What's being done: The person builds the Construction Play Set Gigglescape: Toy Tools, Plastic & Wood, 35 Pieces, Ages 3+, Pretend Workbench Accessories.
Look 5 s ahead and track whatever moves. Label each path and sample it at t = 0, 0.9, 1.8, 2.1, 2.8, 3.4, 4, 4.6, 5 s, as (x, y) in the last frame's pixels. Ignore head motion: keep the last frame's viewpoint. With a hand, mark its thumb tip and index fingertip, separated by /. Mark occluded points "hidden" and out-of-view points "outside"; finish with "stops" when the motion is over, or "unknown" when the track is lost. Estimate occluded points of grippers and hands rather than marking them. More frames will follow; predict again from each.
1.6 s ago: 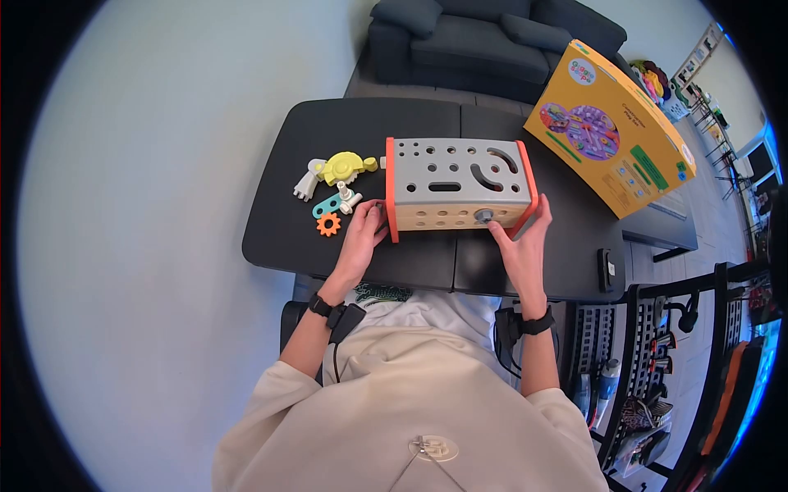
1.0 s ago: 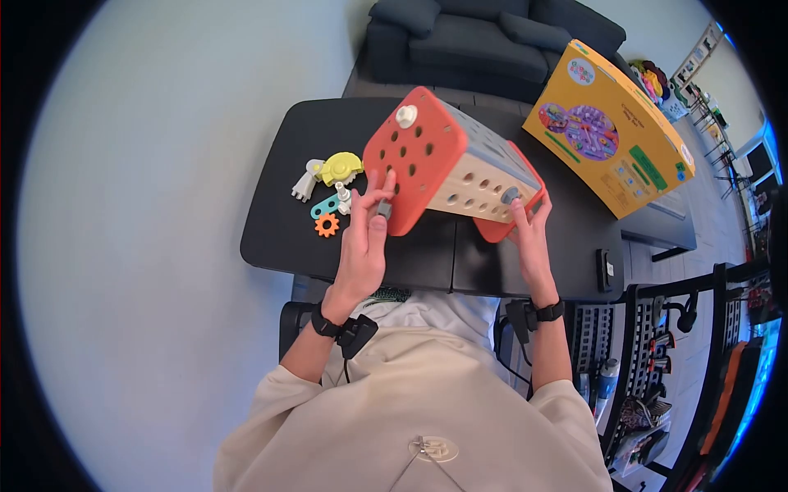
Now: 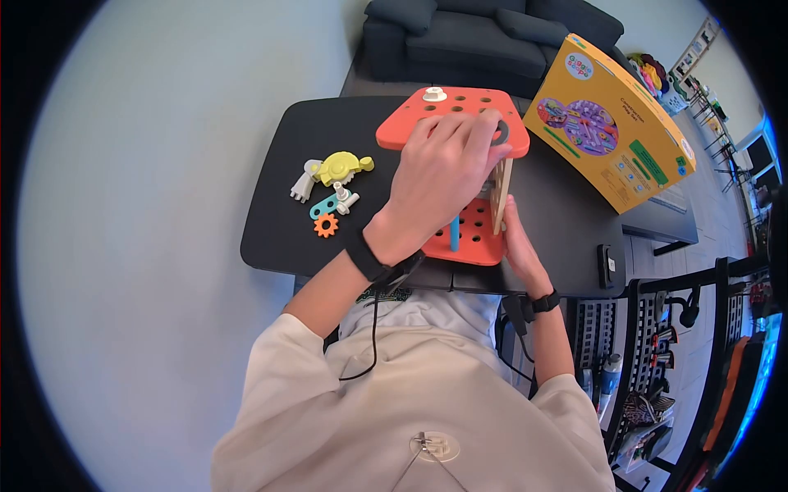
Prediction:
gray toy nut: (499, 132) (436, 182) hidden hidden hidden hidden (478, 193) (484, 191) (486, 192)
left hand: (497, 143)/(494, 115) (444, 189)/(440, 163) (455, 195)/(464, 183) (478, 202)/(478, 184) (484, 200)/(478, 179) (479, 201)/(476, 185) (473, 198)/(476, 187) (481, 193)/(476, 182) (481, 197)/(480, 182)
right hand: (510, 194)/(484, 192) (494, 210)/(514, 177) (491, 218)/(510, 186) (492, 222)/(510, 185) (488, 219)/(507, 182) (487, 215)/(506, 184) (485, 216)/(507, 186) (493, 214)/(512, 189) (513, 202)/(509, 189)

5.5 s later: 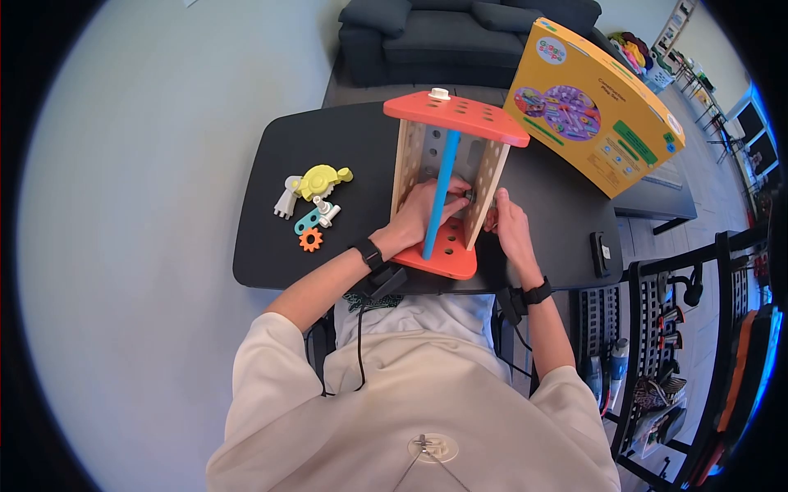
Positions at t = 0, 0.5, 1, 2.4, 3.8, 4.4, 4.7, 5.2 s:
right hand: (496, 191)/(489, 209) (498, 189)/(487, 201) (501, 201)/(494, 194) (496, 190)/(489, 211) (499, 190)/(491, 206) (494, 188)/(491, 217) (498, 191)/(489, 205) (496, 201)/(490, 198)

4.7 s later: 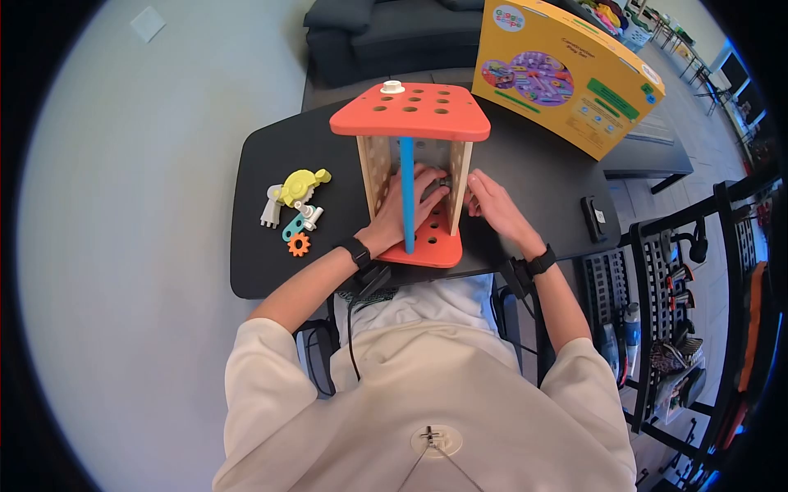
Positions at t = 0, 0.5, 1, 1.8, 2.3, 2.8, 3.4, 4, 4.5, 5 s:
left hand: (444, 189)/(440, 172) (444, 188)/(440, 172) (443, 191)/(440, 175) (427, 223)/(428, 208) (420, 211)/(425, 198) (445, 177)/(445, 169) (447, 175)/(446, 165) (448, 181)/(447, 167) stops
right hand: (472, 169)/(466, 185) (472, 180)/(467, 177) (473, 179)/(466, 187) (460, 202)/(468, 167) (435, 215)/(450, 152) (439, 181)/(447, 152) (468, 166)/(462, 169) (461, 169)/(465, 179) (460, 167)/(465, 192) (457, 167)/(460, 178)

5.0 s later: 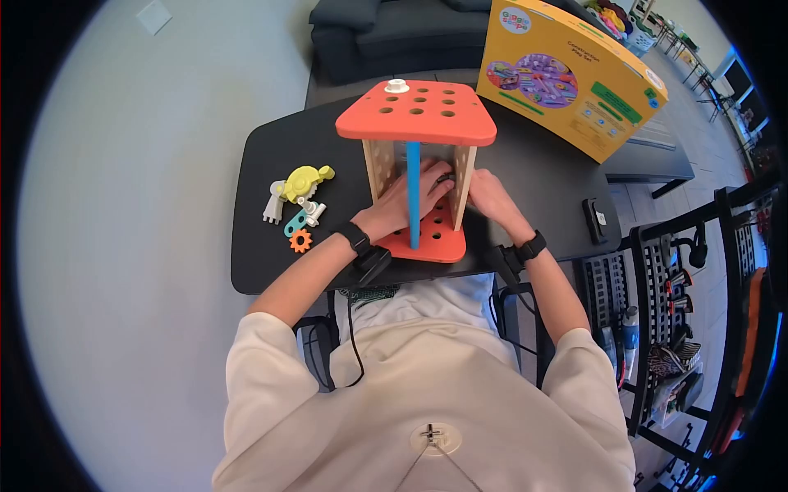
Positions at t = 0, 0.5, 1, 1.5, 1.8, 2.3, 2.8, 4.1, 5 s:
wooden toy toolbox with red ends: (417, 171) (420, 171) (420, 171) (427, 161) (431, 114) (419, 165) (403, 179) stops
short white toy bolt: (315, 215) (315, 215) (315, 215) (315, 215) (315, 215) (315, 215) (315, 215) (317, 234) (319, 244)
left hand: (450, 181)/(450, 168) (450, 183)/(449, 169) (450, 186)/(450, 173) (414, 172)/(423, 156) (305, 134)/(341, 121) (333, 179)/(352, 168) (323, 192)/(349, 181) (320, 243)/(314, 238) (324, 251)/(316, 244)
right hand: (460, 166)/(462, 177) (463, 166)/(468, 176) (465, 178)/(469, 135) (447, 182)/(455, 140) (450, 161)/(499, 103) (429, 210)/(427, 161) (408, 227)/(398, 189) (413, 228)/(399, 189) (425, 247)/(415, 232)

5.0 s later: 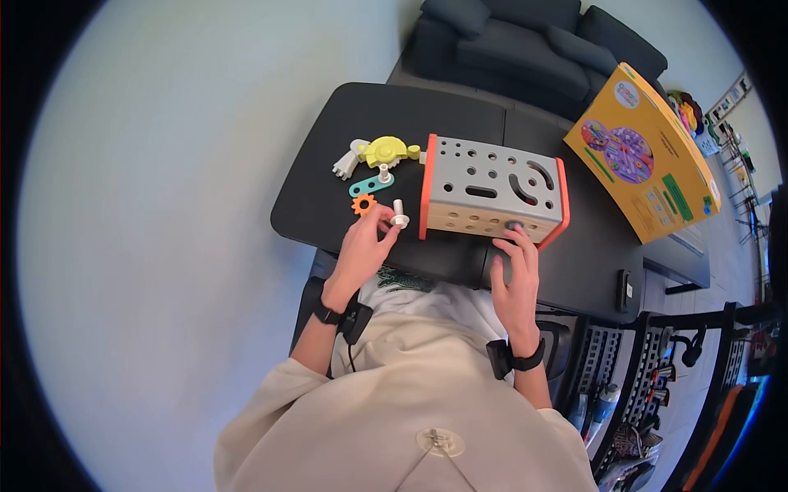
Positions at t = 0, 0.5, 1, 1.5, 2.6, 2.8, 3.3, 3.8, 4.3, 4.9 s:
short white toy bolt: (399, 215) (408, 190) (393, 185) stops
long white toy bolt: (384, 172) (384, 172) (384, 170) (421, 243) (455, 265) (448, 266) (458, 257) (470, 233) stops
orange toy gear: (363, 204) (363, 204) (363, 204) (363, 204) (391, 218) (431, 243) (457, 246) (469, 239) stops
left hand: (397, 223)/(391, 213) (406, 192)/(403, 184) (386, 169)/(377, 159) (407, 226)/(417, 229) (395, 232)/(378, 203) (424, 258)/(422, 224) (445, 257)/(456, 227) (460, 246)/(464, 226) (463, 250)/(465, 224) (463, 244)/(463, 219)
right hand: (499, 257)/(497, 240) (492, 264)/(487, 252) (489, 266)/(484, 253) (447, 278)/(454, 248) (456, 280)/(459, 260) (450, 280)/(452, 259) (459, 269)/(474, 239) (473, 247)/(503, 204) (477, 244)/(516, 191) (476, 242)/(513, 185)

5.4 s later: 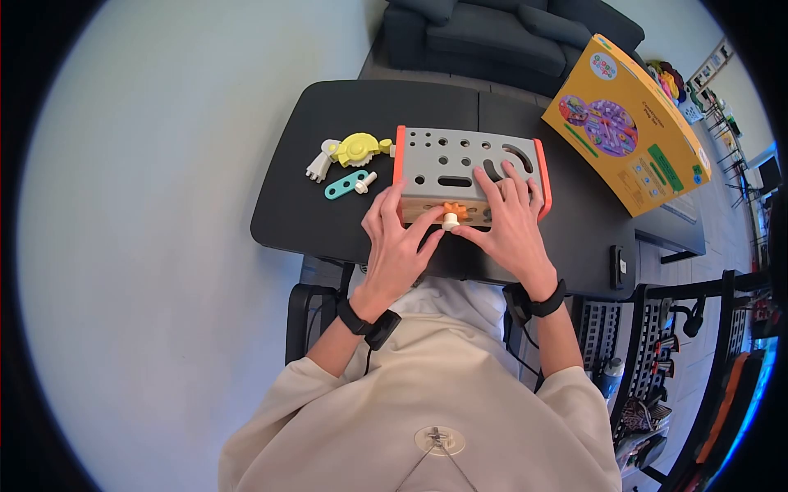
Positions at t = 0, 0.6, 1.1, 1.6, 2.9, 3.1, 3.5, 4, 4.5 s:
short white toy bolt: (364, 183) (364, 183) (364, 183) (364, 183) (364, 183) (367, 183) (364, 163) (519, 170) (540, 167)
left hand: (434, 232)/(436, 209) (439, 208)/(423, 164) (437, 207)/(425, 167) (436, 208)/(425, 171) (368, 183)/(364, 160) (363, 193)/(361, 173) (366, 163)/(362, 152) (534, 160)/(503, 158) (555, 169)/(524, 160)
right hand: (456, 225)/(479, 167) (454, 227)/(480, 168) (445, 225)/(480, 168) (446, 223)/(468, 166) (449, 217)/(470, 165) (448, 217)/(469, 165) (453, 213)/(481, 159) (559, 166)/(552, 160) (563, 162)/(557, 156)

